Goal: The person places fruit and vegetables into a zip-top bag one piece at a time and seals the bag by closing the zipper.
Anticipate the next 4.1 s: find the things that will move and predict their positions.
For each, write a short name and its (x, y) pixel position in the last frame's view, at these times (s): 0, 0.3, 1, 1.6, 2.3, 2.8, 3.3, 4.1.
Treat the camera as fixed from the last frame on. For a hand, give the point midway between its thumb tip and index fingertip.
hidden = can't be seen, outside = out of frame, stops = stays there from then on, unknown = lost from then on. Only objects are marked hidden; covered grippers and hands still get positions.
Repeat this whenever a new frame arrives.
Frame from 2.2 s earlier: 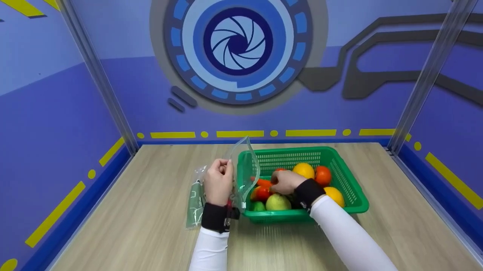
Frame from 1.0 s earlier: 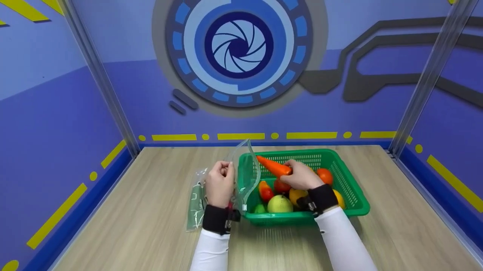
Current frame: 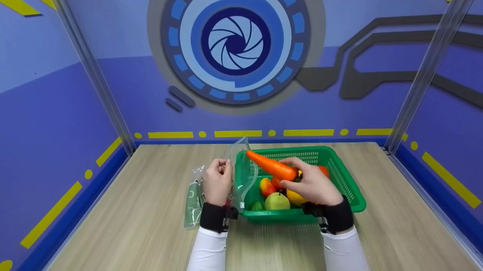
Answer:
orange carrot: (275, 168) (257, 176) (237, 176) hidden hidden hidden hidden hidden
right hand: (282, 176) (264, 182) (247, 180) (248, 176) (278, 161) (297, 157) (279, 167) (271, 205)

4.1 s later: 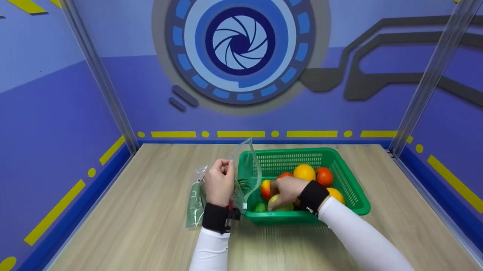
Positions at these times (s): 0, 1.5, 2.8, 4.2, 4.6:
clear printed zip-top bag: (236, 184) (237, 186) (200, 189) (237, 185) (236, 185)
pale yellow-green pear: (279, 203) (264, 173) (228, 158) (235, 168) (235, 168)
right hand: (274, 206) (264, 169) (241, 180) (258, 167) (269, 157)

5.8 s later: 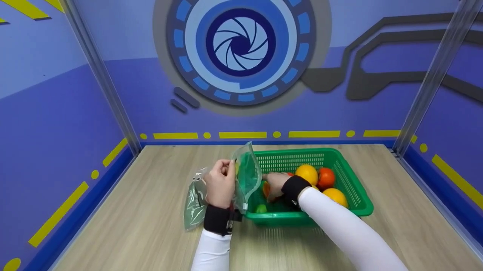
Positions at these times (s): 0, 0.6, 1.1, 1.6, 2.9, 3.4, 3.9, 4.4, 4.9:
clear printed zip-top bag: (237, 186) (237, 186) (237, 186) (238, 186) (200, 193) (200, 194) (200, 194) (200, 194) (226, 183)
pale yellow-green pear: (236, 169) (236, 169) (236, 169) (236, 169) hidden hidden hidden hidden (230, 177)
small red-yellow mango: (267, 190) (263, 185) (264, 168) (274, 152) hidden hidden (206, 174) (206, 174) hidden
left hand: (237, 166) (237, 166) (237, 165) (237, 165) (238, 165) (238, 166) (238, 165) (236, 165) (224, 159)
right hand: (265, 193) (261, 191) (261, 170) (271, 153) (230, 185) unknown

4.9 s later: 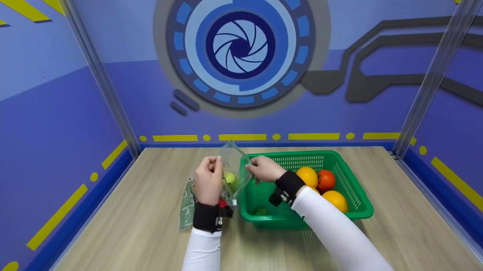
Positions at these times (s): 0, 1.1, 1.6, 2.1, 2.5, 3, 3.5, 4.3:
clear printed zip-top bag: (226, 186) (198, 164) (191, 167) (209, 173) (225, 190) (196, 204) stops
pale yellow-green pear: (229, 180) (206, 167) (196, 176) (210, 194) hidden hidden hidden hidden
small green lime: (261, 212) (261, 212) (261, 212) (261, 212) (261, 212) (261, 212) (260, 207) (259, 200)
left hand: (224, 162) (168, 128) (167, 123) (208, 138) (229, 157) (232, 166) stops
right hand: (252, 173) (227, 131) (229, 140) (245, 162) (260, 169) (268, 175) (252, 204) (259, 210)

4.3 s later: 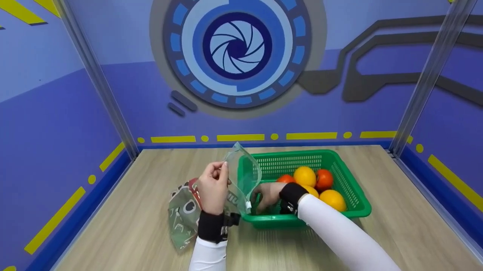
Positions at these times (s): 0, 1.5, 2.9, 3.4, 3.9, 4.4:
small green lime: (257, 200) (272, 155) hidden hidden hidden hidden
right hand: (258, 210) (268, 156) unknown

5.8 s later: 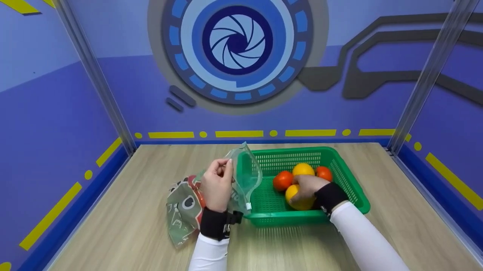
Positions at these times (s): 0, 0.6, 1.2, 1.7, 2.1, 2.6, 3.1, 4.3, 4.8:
yellow-orange citrus fruit: (300, 196) (297, 186) (288, 166) (261, 163) (248, 170) (243, 176) hidden hidden hidden
right hand: (294, 197) (293, 182) (288, 161) (263, 156) (246, 165) (240, 176) (234, 180) (237, 179) (250, 171)

